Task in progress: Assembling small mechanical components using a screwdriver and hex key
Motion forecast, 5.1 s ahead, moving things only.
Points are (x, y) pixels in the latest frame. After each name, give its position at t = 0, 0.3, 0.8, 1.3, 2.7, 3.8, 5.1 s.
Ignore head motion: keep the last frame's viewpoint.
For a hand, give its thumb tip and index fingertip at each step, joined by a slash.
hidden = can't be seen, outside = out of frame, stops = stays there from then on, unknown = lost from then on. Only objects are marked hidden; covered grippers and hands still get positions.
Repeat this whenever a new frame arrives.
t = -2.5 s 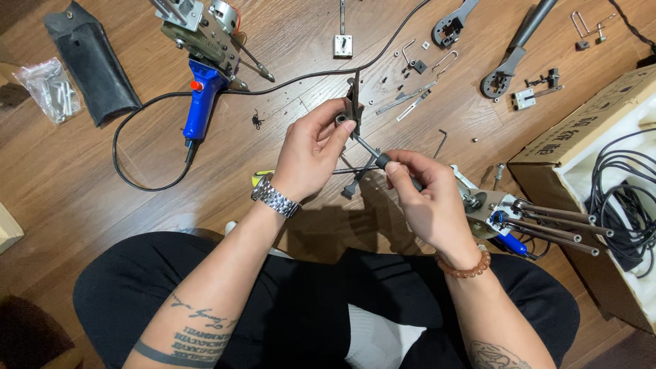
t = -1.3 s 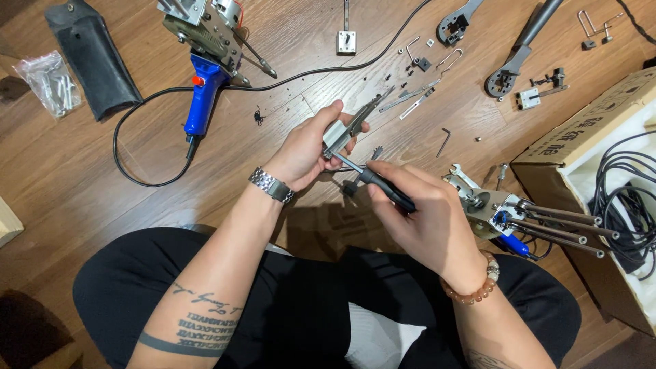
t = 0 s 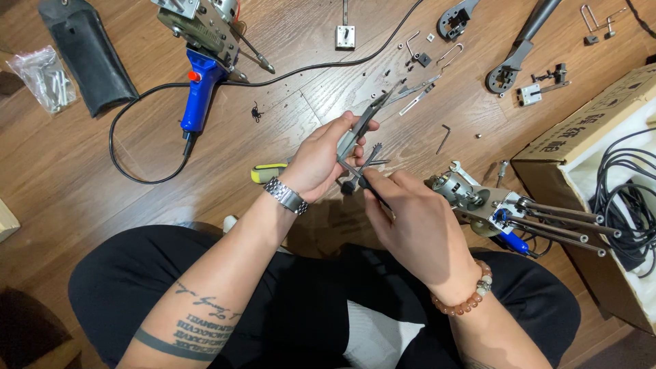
metal slider block with long scissor blades: (358, 128) (354, 123) (350, 119) (344, 118) (352, 132) (344, 123) (351, 141)
left hand: (351, 113)/(376, 127) (342, 109)/(369, 123) (333, 108)/(360, 120) (330, 101)/(356, 113) (344, 115)/(354, 135) (336, 110)/(350, 122) (348, 124)/(354, 146)
right hand: (368, 197)/(362, 174) (365, 193)/(358, 167) (364, 177)/(355, 162) (367, 173)/(351, 168) (364, 188)/(354, 171) (366, 174)/(355, 163) (375, 186)/(362, 172)

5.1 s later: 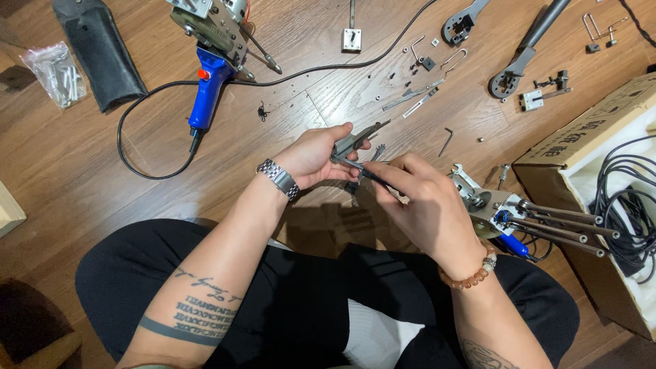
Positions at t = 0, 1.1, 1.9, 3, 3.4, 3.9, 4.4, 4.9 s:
black-handled socket screwdriver: (369, 174) (367, 177) (367, 178) (366, 177) (382, 160) (395, 158) (395, 172) (394, 175)
metal slider block with long scissor blades: (355, 140) (349, 136) (356, 139) (351, 135) (334, 111) (340, 106) (349, 112) (354, 114)
left hand: (352, 123)/(357, 146) (342, 121)/(349, 136) (351, 125)/(358, 139) (340, 125)/(349, 137) (344, 108)/(343, 115) (344, 109)/(343, 104) (354, 118)/(360, 112) (361, 127)/(368, 116)
right hand: (378, 184)/(365, 170) (360, 182)/(355, 166) (363, 184)/(354, 165) (355, 174)/(347, 161) (380, 181)/(377, 161) (389, 169)/(398, 149) (384, 181)/(398, 173) (381, 184)/(404, 167)

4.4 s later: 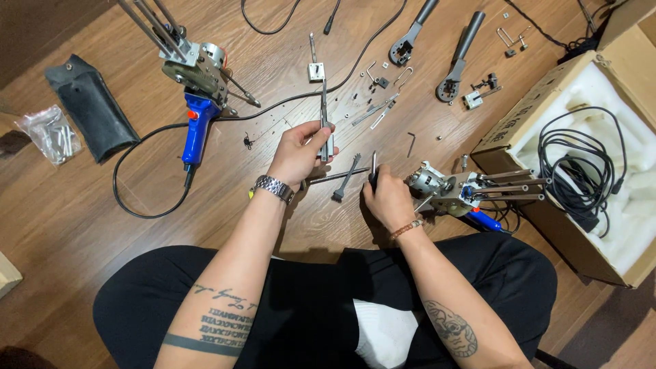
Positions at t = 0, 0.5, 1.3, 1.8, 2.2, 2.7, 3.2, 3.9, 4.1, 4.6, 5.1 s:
metal slider block with long scissor blades: (325, 128) (330, 128) (329, 127) (328, 127) (325, 125) (320, 123) (345, 142) (370, 187) (359, 199) (356, 209) (353, 209)
metal slider block with short flat blade: hidden hidden hidden hidden hidden hidden hidden (308, 165) (309, 163) (328, 147) (327, 143)
left hand: (330, 131)/(334, 127) (337, 137)/(341, 128) (334, 139)/(340, 125) (332, 140)/(341, 128) (328, 139)/(335, 126) (322, 136)/(332, 122) (340, 148)/(340, 135) (306, 159)/(303, 140) (310, 175)/(306, 154) (330, 139)/(325, 134) (328, 143)/(319, 137)
right hand: (365, 186)/(376, 178) (363, 188)/(380, 171) (360, 191)/(377, 172) (359, 191)/(377, 170) (359, 190)/(378, 170) (359, 190)/(378, 170) (369, 162)/(363, 156) (377, 192)/(371, 192) (367, 200)/(363, 202) (354, 215)/(361, 220) (353, 211)/(365, 216)

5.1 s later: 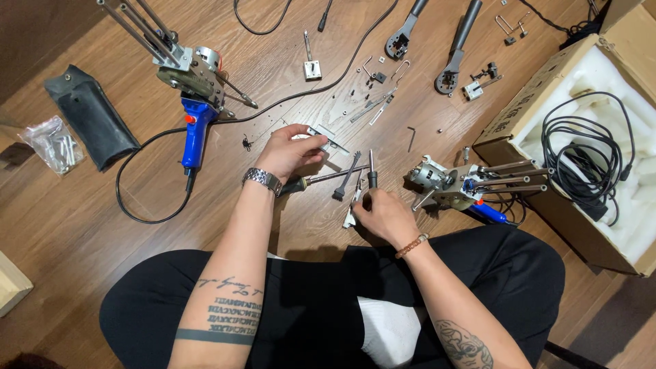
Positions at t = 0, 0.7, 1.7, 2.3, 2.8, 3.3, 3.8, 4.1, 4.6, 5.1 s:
metal slider block with long scissor blades: (354, 205) (350, 202) (351, 203) (358, 167) (359, 166) (361, 161) stops
metal slider block with short flat blade: (325, 139) (325, 135) (331, 135) (334, 137) (336, 140) (339, 142) (344, 151) stops
left hand: (325, 139)/(317, 134) (321, 128)/(322, 128) (323, 135)/(327, 132) (328, 137)/(330, 133) (332, 138)/(333, 134) (336, 140)/(336, 138) (341, 147)/(343, 146) (341, 148)/(342, 147) (341, 148)/(342, 147) (342, 147)/(345, 142)
right hand: (354, 208)/(367, 212) (363, 192)/(363, 190) (337, 215)/(354, 216) (360, 178)/(351, 163) (364, 174)/(354, 160) (364, 169)/(353, 154) (365, 169)/(356, 151) stops

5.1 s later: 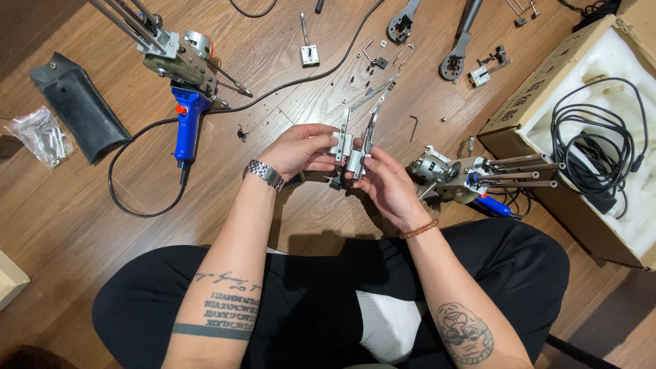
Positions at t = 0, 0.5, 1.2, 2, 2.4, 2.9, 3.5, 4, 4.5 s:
metal slider block with long scissor blades: (362, 150) (363, 148) (357, 164) stops
metal slider block with short flat blade: (341, 142) (341, 143) (326, 141) (325, 139) (316, 129) (288, 102) (265, 94) (247, 90) (215, 78)
left hand: (340, 140)/(343, 134) (339, 143)/(342, 134) (330, 139)/(326, 132) (326, 133)/(323, 132) (316, 123)/(313, 123) (268, 89)/(283, 97) (234, 83)/(262, 84) (211, 81)/(241, 80) (174, 74)/(211, 68)
right hand: (365, 161)/(356, 141) (366, 162)/(359, 146) (356, 172)/(360, 163) (353, 184)/(364, 163) (350, 176)/(368, 157) (357, 173)/(372, 154) (374, 172)/(383, 155) (383, 168)/(382, 154) (377, 170)/(374, 160)

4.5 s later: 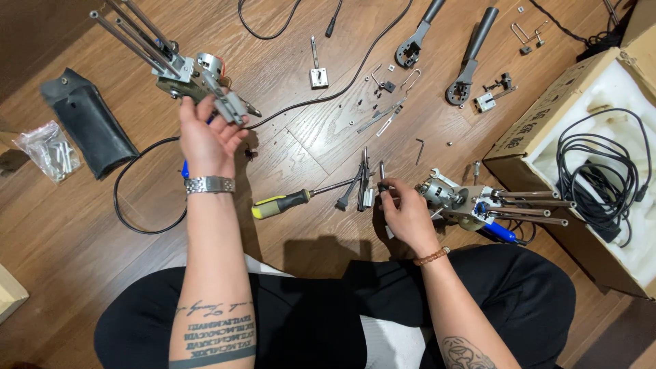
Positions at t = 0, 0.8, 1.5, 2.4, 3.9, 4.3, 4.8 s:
metal slider block with long scissor blades: (365, 187) (365, 187) (365, 187) (373, 177) (414, 150) (410, 149) (404, 151)
metal slider block with short flat blade: (228, 103) (242, 106) (251, 107) (318, 129) (321, 131) stops
left hand: (188, 99)/(224, 92) (201, 99)/(240, 94) (211, 97)/(250, 95) (296, 107)/(317, 120) (304, 110)/(319, 122) (305, 111)/(319, 124) (315, 125)/(321, 125)
right hand: (384, 195)/(381, 183) (372, 183)/(374, 177) (376, 198)/(380, 187) (371, 193)/(374, 181) (394, 175)/(411, 147) (390, 176)/(406, 147) (383, 182)/(401, 151)

